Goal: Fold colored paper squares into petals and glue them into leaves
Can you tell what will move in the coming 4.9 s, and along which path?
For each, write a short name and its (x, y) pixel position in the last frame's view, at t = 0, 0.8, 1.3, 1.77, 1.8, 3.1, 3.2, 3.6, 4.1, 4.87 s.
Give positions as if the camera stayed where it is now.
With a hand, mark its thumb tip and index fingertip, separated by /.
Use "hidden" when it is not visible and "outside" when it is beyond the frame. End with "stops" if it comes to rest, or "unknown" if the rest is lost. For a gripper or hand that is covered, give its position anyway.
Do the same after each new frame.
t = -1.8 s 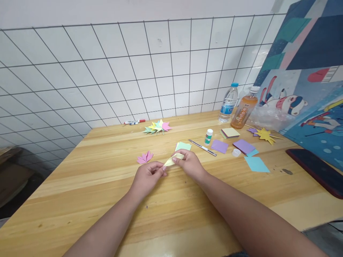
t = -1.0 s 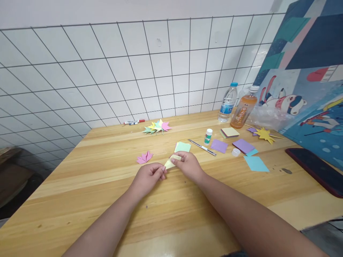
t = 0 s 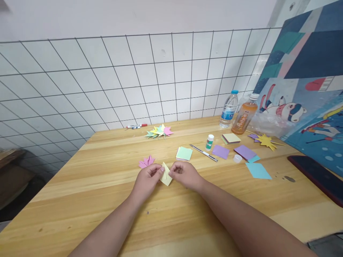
pale yellow folded paper: (167, 175) (169, 182) (169, 184) (168, 187) (168, 186) (161, 176) (163, 175) (163, 170) stops
left hand: (166, 168)/(167, 172) (172, 176)/(164, 185) (172, 178)/(165, 189) (172, 181)/(165, 189) (171, 180)/(165, 189) (160, 164)/(159, 169) (161, 164)/(161, 167) (166, 170)/(165, 174) (166, 170)/(165, 174) (166, 170)/(168, 167)

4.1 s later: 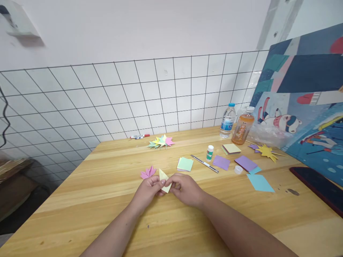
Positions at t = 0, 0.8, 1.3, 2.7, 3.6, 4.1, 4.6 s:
pale yellow folded paper: (165, 181) (164, 179) (169, 174) (170, 177) (167, 181) stops
left hand: (168, 181)/(167, 185) (168, 181)/(170, 178) (171, 184)/(171, 185) (168, 184)/(170, 195) (169, 187)/(171, 200) (168, 185)/(170, 196) (168, 184)/(170, 195)
right hand: (175, 190)/(166, 188) (169, 184)/(168, 184) (173, 180)/(174, 180) (170, 184)/(169, 180) (169, 182)/(169, 184) (169, 183)/(172, 187) (170, 180)/(174, 185)

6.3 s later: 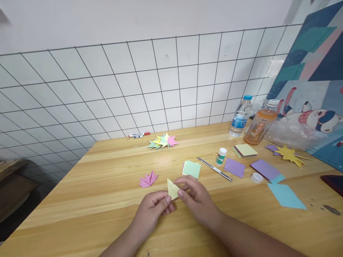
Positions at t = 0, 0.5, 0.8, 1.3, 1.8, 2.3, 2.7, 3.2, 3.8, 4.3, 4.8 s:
pale yellow folded paper: (173, 190) (171, 188) (175, 190) (176, 191) (171, 200) (172, 195) (169, 191) (170, 192) (173, 187) (175, 190) (177, 186)
left hand: (173, 196)/(175, 208) (172, 196)/(177, 207) (174, 195)/(177, 207) (174, 195)/(176, 206) (173, 197)/(175, 193) (174, 196)/(174, 197) (170, 191)/(171, 191) (173, 195)/(174, 191) (176, 200)/(177, 203) (175, 198)/(176, 206) (174, 200)/(178, 199)
right hand: (180, 192)/(175, 183) (180, 189)/(174, 197) (181, 202)/(175, 186) (182, 185)/(175, 184) (175, 202)/(168, 207) (180, 193)/(174, 184) (186, 202)/(171, 196) (184, 201)/(172, 201) (179, 197)/(176, 195) (179, 196)/(177, 183) (180, 190)/(178, 182)

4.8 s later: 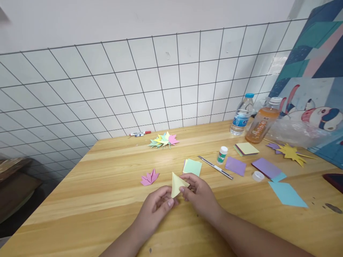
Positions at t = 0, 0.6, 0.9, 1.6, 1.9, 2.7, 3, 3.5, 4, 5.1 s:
pale yellow folded paper: (178, 184) (175, 186) (174, 187) (174, 191) (178, 197) (172, 192) (176, 196) (171, 191) (175, 207) (179, 201)
left hand: (175, 198)/(179, 197) (175, 193)/(176, 204) (174, 193)/(175, 202) (174, 195)/(173, 209) (178, 201)/(175, 212) unknown
right hand: (181, 188)/(179, 180) (186, 179)/(177, 185) (185, 178)/(176, 191) (175, 196)/(176, 201) (177, 193)/(179, 199) (176, 196)/(176, 196) (183, 194)/(180, 195) (179, 198)/(179, 198) (180, 199)/(179, 200) (179, 193)/(178, 194)

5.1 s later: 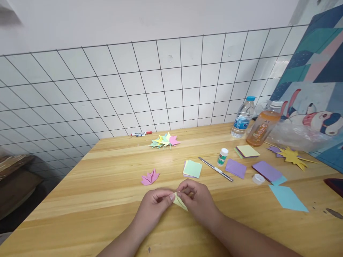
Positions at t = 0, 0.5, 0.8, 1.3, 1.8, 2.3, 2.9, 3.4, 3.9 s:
pale yellow folded paper: (179, 201) (174, 200) (177, 199) (177, 200) (181, 197) (172, 186) (174, 185) (175, 186) (177, 189)
left hand: (176, 194)/(179, 201) (173, 191)/(172, 202) (174, 191)/(172, 201) (175, 196)/(175, 203) (176, 201)/(175, 209) (171, 191)/(169, 199) (175, 195)/(174, 204) (177, 198)/(176, 206) (175, 198)/(172, 206)
right hand: (179, 194)/(178, 194) (180, 197)/(176, 199) (180, 195)/(174, 191) (178, 194)/(180, 200) (179, 194)/(179, 196) (182, 195)/(175, 190) (176, 197)/(175, 196) (176, 195)/(179, 195) (178, 195)/(181, 178)

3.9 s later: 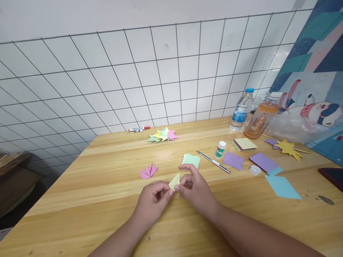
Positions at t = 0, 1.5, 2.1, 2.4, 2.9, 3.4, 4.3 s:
pale yellow folded paper: (175, 182) (176, 186) (177, 187) (176, 187) (177, 189) (173, 185) (169, 180)
left hand: (173, 190)/(170, 198) (173, 190)/(171, 197) (173, 190)/(173, 198) (171, 189)/(172, 196) (171, 190)/(173, 195) (171, 187)/(171, 189) (169, 183)/(166, 189)
right hand: (176, 187)/(179, 171) (176, 187)/(181, 192) (177, 183)/(177, 190) (180, 185)/(174, 187) (182, 188)/(175, 180) (178, 188)/(177, 191) (177, 189)/(171, 189)

